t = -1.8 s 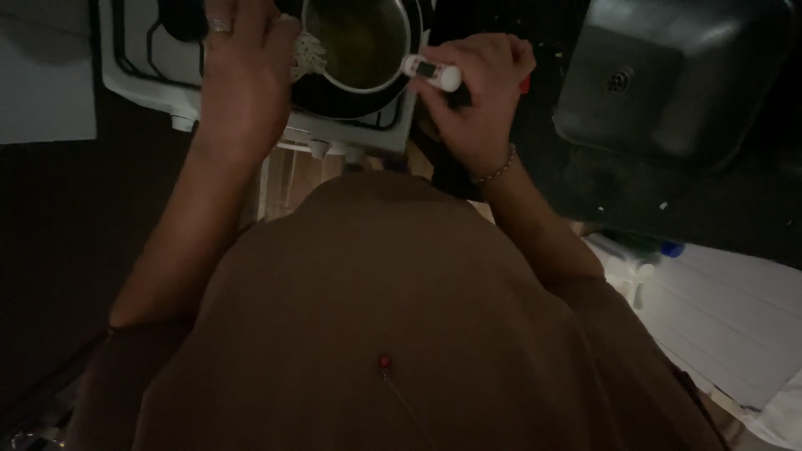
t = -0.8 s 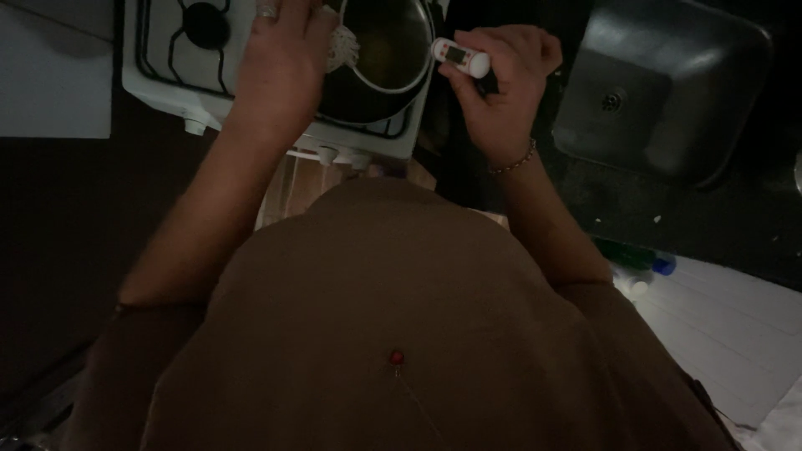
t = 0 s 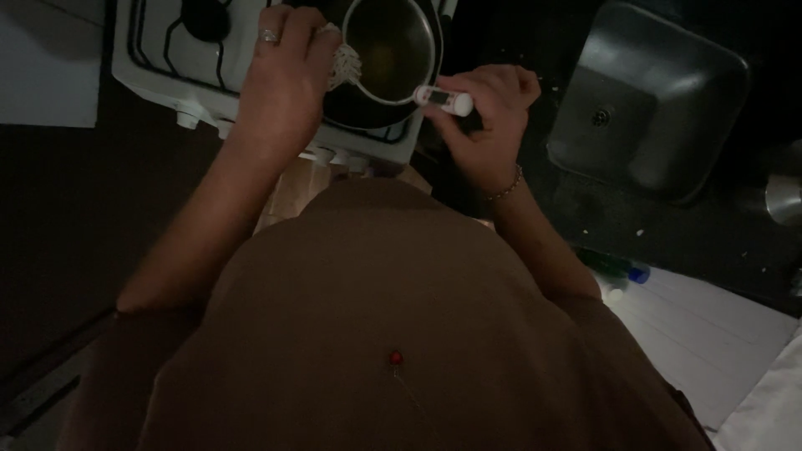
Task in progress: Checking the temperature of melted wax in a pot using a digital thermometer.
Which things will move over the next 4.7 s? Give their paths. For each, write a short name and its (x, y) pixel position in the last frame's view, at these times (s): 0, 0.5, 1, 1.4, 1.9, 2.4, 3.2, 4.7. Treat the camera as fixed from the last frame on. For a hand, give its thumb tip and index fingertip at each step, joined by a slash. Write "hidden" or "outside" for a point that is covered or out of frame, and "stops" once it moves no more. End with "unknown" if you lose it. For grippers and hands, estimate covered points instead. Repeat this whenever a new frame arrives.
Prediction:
white digital probe thermometer: (442, 99) (447, 82) (451, 69) (450, 70) (433, 77) (425, 86) (429, 69) (418, 78)
off-white knitted cloth: (343, 65) (341, 67) (338, 69) (338, 71) (333, 74) (326, 74) (321, 75) (298, 96)
small metal wax pot: (388, 50) (386, 44) (381, 40) (372, 41) (359, 44) (350, 45) (345, 44) (345, 55)
left hand: (311, 65)/(332, 38) (311, 71)/(330, 41) (312, 73)/(327, 43) (312, 78)/(322, 46) (310, 78)/(315, 46) (306, 80)/(309, 44) (302, 83)/(306, 47) (275, 102)/(287, 70)
right hand: (424, 104)/(443, 81) (428, 87)/(445, 68) (430, 77)/(446, 58) (433, 76)/(451, 56) (416, 81)/(430, 63) (409, 90)/(420, 69) (413, 78)/(423, 56) (401, 87)/(414, 63)

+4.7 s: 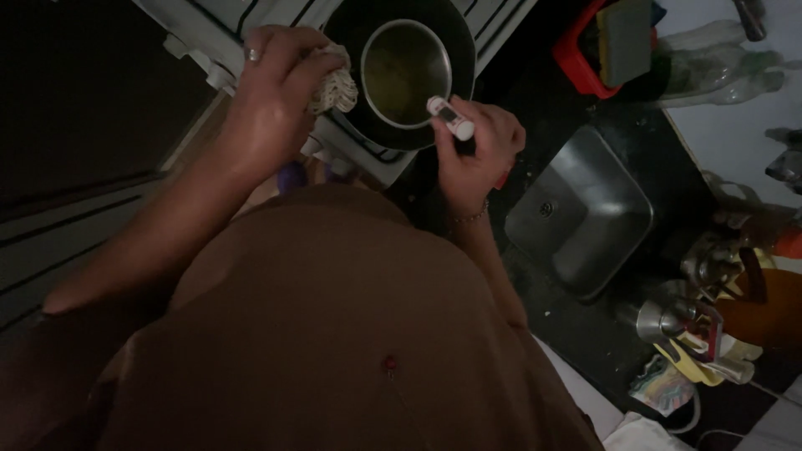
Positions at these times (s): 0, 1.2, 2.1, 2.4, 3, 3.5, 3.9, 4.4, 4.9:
white digital probe thermometer: (450, 118) (485, 126) (490, 135) (487, 134) (486, 139) (485, 141) (489, 136) stops
off-white knitted cloth: (335, 86) (284, 83) (258, 75) (272, 8) (356, 17) (352, 28) (352, 33) (345, 46) (341, 63)
small metal wax pot: (406, 73) (406, 73) (406, 73) (406, 73) (389, 75) (399, 77) (405, 74) (425, 80) (426, 86)
left hand: (307, 81)/(338, 60) (287, 107)/(263, 54) (280, 126)/(261, 112) (272, 37)/outside (330, 10)/(309, 5) (318, 29)/outside (330, 40)/(354, 11) (318, 38)/(364, 16) (309, 71)/(351, 33)
right hand: (430, 119)/(452, 105) (469, 123)/(493, 111) (472, 132)/(503, 124) (470, 136)/(499, 125) (470, 136)/(498, 129) (468, 140)/(496, 131) (473, 133)/(500, 126) stops

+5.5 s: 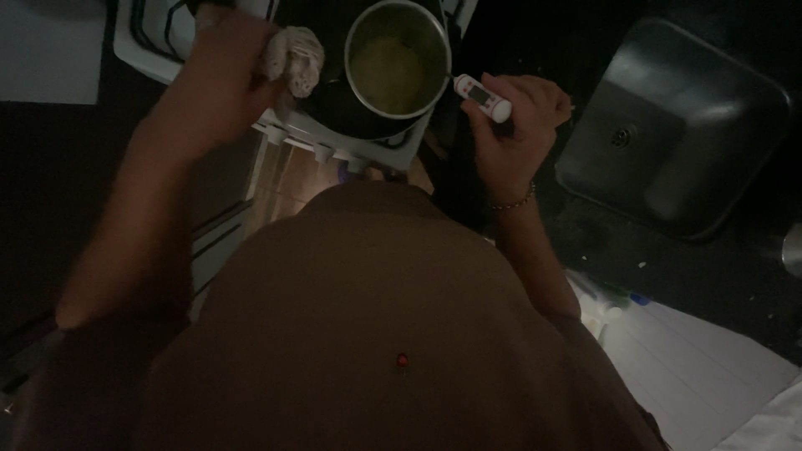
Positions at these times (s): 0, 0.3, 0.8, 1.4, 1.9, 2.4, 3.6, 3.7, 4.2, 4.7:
white digital probe thermometer: (482, 96) (485, 96) (479, 98) (478, 99) (479, 97) (470, 97) (479, 101) (476, 106) (463, 110) (465, 109)
off-white knitted cloth: (296, 59) (310, 58) (297, 21) (320, 17) (335, 23) (350, 46) (344, 51) stops
left hand: (284, 91)/(283, 50) (295, 79)/(296, 38) (272, 38)/outside (308, 40)/outside (321, 45)/outside (295, 11)/outside (302, 27)/(325, 11) (297, 26)/(322, 5) (304, 31)/(326, 16) (302, 37)/(323, 22)
right hand: (465, 97)/(486, 83) (467, 99)/(489, 82) (465, 100)/(485, 84) (462, 100)/(482, 84) (463, 97)/(483, 83) (454, 99)/(471, 84) (461, 105)/(480, 90) (458, 112)/(476, 93) (449, 112)/(468, 94) (452, 114)/(471, 93)

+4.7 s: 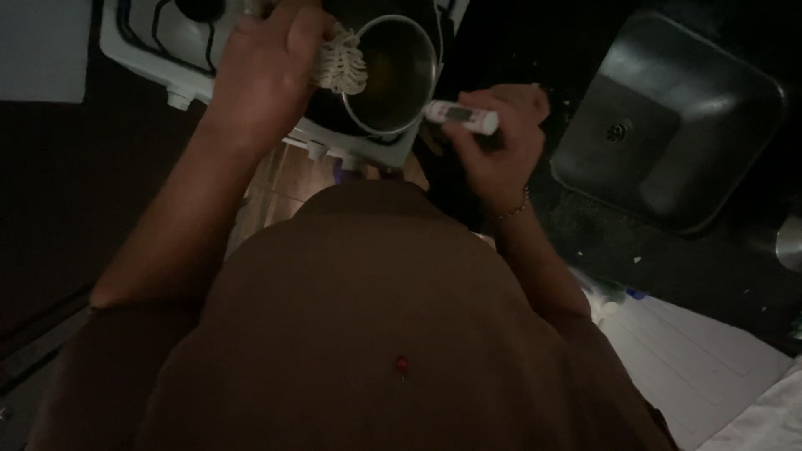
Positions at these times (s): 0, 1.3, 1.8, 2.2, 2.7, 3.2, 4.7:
white digital probe thermometer: (460, 115) (467, 102) (461, 113) (463, 112) (457, 122) (474, 103) (457, 97)
off-white knitted cloth: (341, 63) (337, 69) (337, 70) (338, 71) (335, 71) (318, 77) (318, 89)
small metal wax pot: (388, 75) (390, 77) (388, 77) (390, 77) (393, 77) (384, 72) (363, 71)
left hand: (296, 44)/(317, 30) (292, 50)/(310, 39) (290, 52)/(311, 41) (289, 52)/(310, 40) (292, 63)/(317, 37) (299, 90)/(302, 46) (301, 94)/(300, 59)
right hand: (447, 121)/(466, 100) (452, 106)/(469, 91) (447, 118)/(462, 101) (445, 121)/(465, 103) (442, 123)/(460, 106) (457, 109)/(477, 88) (442, 101)/(455, 82)

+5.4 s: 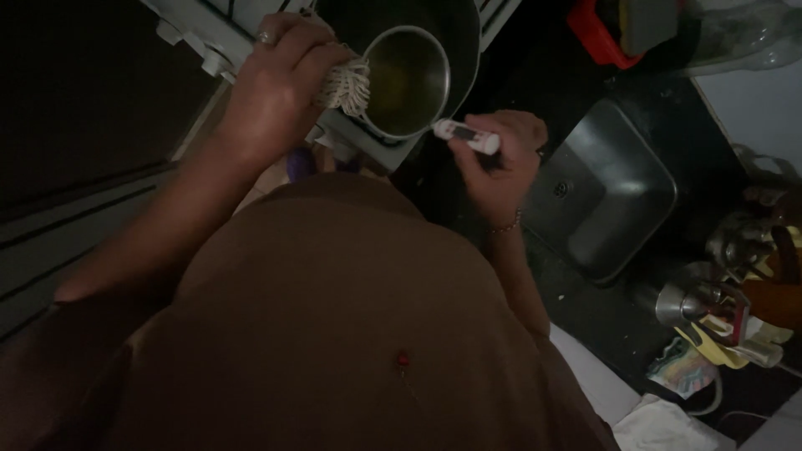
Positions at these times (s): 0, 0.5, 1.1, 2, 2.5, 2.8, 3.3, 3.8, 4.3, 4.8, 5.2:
white digital probe thermometer: (465, 134) (465, 132) (470, 137) (469, 140) (458, 147) (485, 130) (460, 146) (469, 140) (459, 150) (466, 136) (471, 135)
left hand: (324, 81)/(341, 55) (315, 76)/(344, 57) (346, 120)/(352, 52) (335, 105)/(349, 68) (335, 108)/(351, 64) (334, 109)/(341, 52) (335, 109)/(335, 53) (334, 109)/(338, 55) (338, 114)/(341, 54) stops
right hand: (453, 136)/(470, 121) (451, 132)/(470, 118) (454, 134)/(473, 121) (453, 138)/(475, 125) (441, 146)/(460, 133) (467, 129)/(490, 118) (444, 144)/(464, 130) (451, 137)/(472, 129) (442, 152)/(461, 136) (453, 138)/(476, 122) (458, 137)/(481, 122)

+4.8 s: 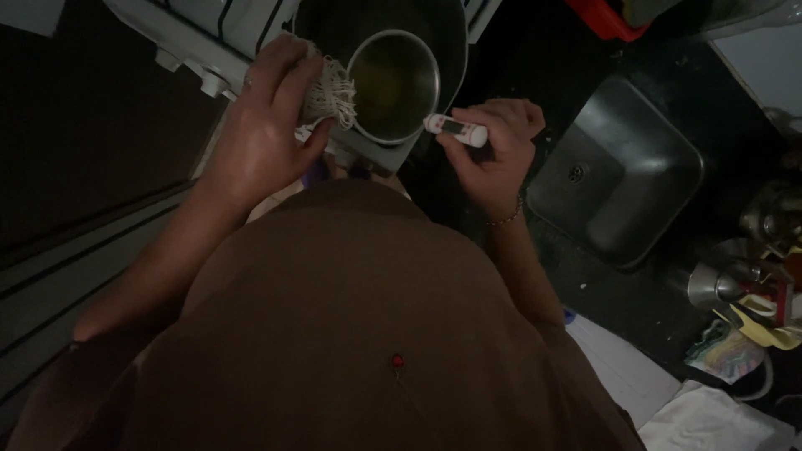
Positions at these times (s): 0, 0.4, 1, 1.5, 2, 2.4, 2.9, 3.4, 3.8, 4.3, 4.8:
white digital probe thermometer: (455, 128) (460, 126) (481, 122) (482, 122) (483, 124) (487, 124) (497, 135) (501, 114) (492, 95) (477, 69) (454, 46)
off-white knitted cloth: (328, 93) (332, 92) (329, 90) (330, 89) (329, 90) (308, 71) (323, 73) (339, 59) (334, 60) (306, 78) (313, 78)
small metal wax pot: (392, 86) (395, 87) (395, 88) (393, 87) (391, 87) (385, 64) (403, 67) (421, 59) (412, 58) (384, 62) (381, 68)
left hand: (330, 122)/(318, 59) (330, 120)/(319, 59) (318, 119)/(312, 56) (318, 108)/(317, 62) (325, 111)/(323, 66) (311, 95)/(297, 49) (329, 89)/(308, 47) (339, 81)/(325, 34) (335, 85)/(313, 36) (309, 97)/(282, 46) (312, 100)/(296, 46)
right hand: (443, 131)/(463, 113) (448, 130)/(468, 112) (466, 122)/(488, 110) (465, 121)/(487, 109) (466, 124)/(488, 112) (467, 125)/(492, 112) (469, 136)/(501, 118) (478, 116)/(517, 94) (475, 102)/(503, 84) (460, 83)/(489, 53) (438, 69)/(461, 26)

